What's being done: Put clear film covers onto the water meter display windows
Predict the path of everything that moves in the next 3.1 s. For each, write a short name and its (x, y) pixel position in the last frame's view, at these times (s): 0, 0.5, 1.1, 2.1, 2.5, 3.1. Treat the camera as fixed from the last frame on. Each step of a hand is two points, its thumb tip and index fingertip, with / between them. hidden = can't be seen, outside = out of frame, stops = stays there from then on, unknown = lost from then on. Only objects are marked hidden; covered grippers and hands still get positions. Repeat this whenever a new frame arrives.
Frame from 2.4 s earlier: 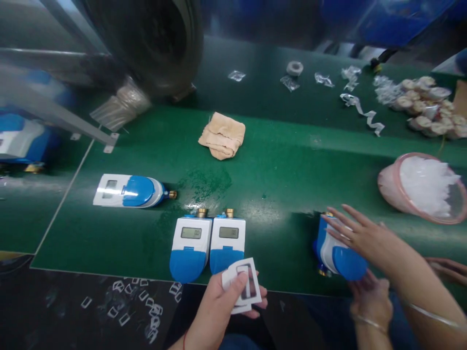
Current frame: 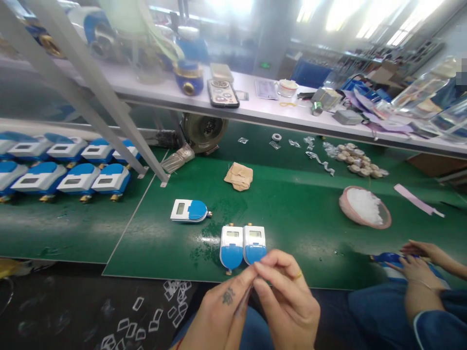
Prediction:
clear film cover with printed border: (245, 288) (249, 291) (247, 277) (251, 258) (256, 260) (256, 280)
clear film cover with printed border: hidden hidden hidden (245, 266) (247, 270) (227, 269)
left hand: (246, 296)/(266, 261) (249, 295)/(266, 261) (246, 281)/(260, 256) (248, 263)/(257, 243) (254, 272)/(256, 243) (255, 278)/(256, 282)
right hand: (262, 280)/(255, 267) (270, 281)/(259, 268) (264, 283)/(255, 266) (267, 270)/(263, 267) (266, 262)/(264, 279) (250, 269)/(251, 286)

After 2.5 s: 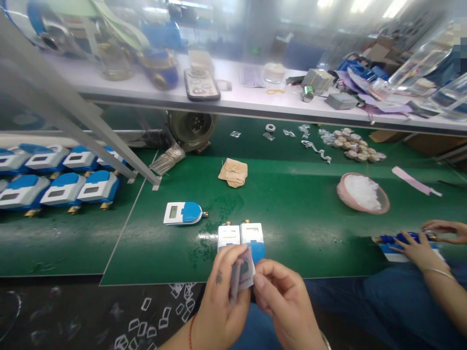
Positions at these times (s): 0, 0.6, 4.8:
clear film cover with printed border: (245, 269) (246, 292) (254, 236)
clear film cover with printed border: (235, 282) (213, 284) (248, 250)
left hand: (244, 282)/(244, 251) (242, 293)/(245, 295) (245, 245)/(247, 246)
right hand: (255, 272)/(254, 289) (239, 279)/(243, 296) unknown

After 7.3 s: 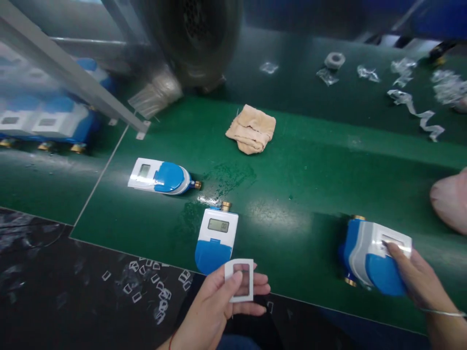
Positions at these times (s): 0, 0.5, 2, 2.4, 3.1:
left hand: (241, 269)/(251, 268) outside unknown
right hand: (385, 234)/(387, 239) outside unknown

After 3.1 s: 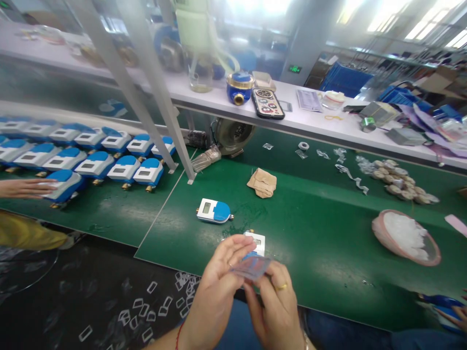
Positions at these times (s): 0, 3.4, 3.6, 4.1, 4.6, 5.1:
clear film cover with printed border: (250, 266) (257, 246) stops
left hand: (247, 271)/(248, 239) (243, 238)/(246, 227) stops
right hand: (254, 278)/(244, 275) (264, 247)/(265, 255) unknown

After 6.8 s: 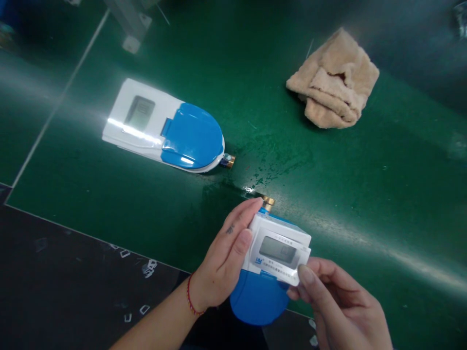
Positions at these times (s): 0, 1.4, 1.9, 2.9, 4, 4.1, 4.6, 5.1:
left hand: (246, 232)/(261, 203) (256, 238)/(265, 205) (252, 234)/(266, 204) (249, 231)/(268, 207) (251, 233)/(268, 208) (251, 233)/(269, 208) (261, 246)/(267, 207) (262, 243)/(267, 211)

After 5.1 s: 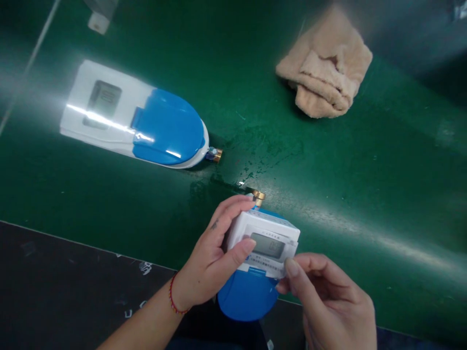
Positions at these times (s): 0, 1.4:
clear film cover with printed border: (267, 250) (261, 240)
left hand: (250, 240)/(255, 207) (266, 233)/(260, 207)
right hand: (287, 260)/(287, 270) (287, 238)/(283, 219)

